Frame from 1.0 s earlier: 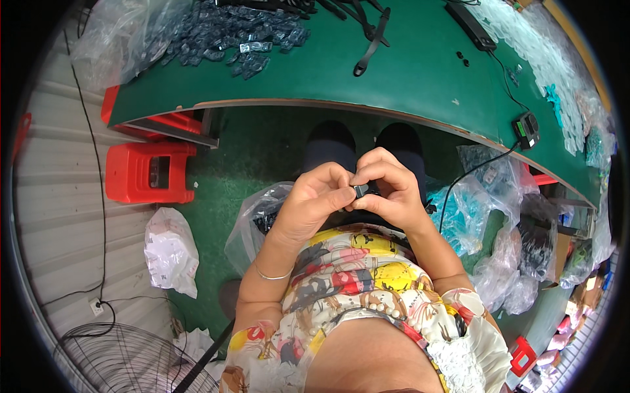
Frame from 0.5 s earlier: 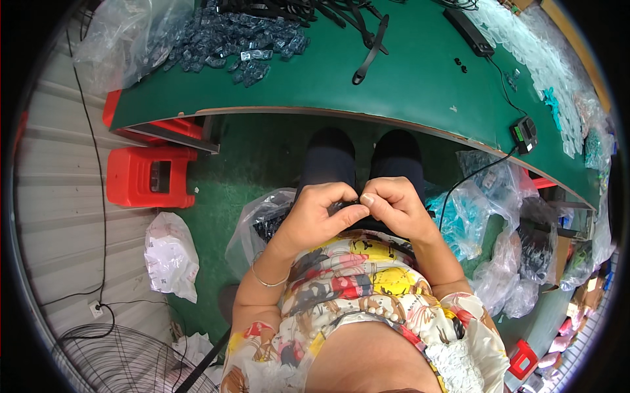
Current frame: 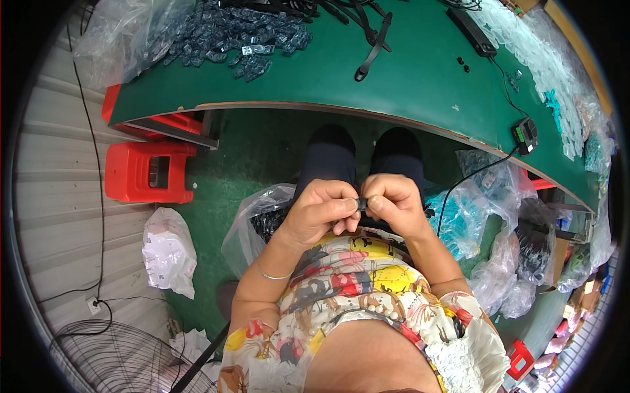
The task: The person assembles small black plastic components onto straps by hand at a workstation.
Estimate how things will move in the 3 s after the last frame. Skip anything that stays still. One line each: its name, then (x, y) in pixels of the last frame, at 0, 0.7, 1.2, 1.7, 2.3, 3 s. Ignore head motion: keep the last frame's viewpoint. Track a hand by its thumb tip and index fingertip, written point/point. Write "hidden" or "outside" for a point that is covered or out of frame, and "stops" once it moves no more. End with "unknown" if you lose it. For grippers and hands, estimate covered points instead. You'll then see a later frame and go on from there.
black rubber strap: (374, 48) (374, 48) (374, 48) (377, 46) (379, 71) (417, 90)
left hand: (352, 201)/(355, 212) (339, 208)/(350, 195) (309, 200)/(307, 189) (366, 73)/(355, 67) (376, 77)/(374, 79) (332, 99)/(326, 94)
right hand: (370, 206)/(373, 207) (388, 202)/(388, 185) (394, 176)/(394, 164) (372, 37)/(379, 35) (378, 89)/(379, 88) (420, 62)/(405, 59)

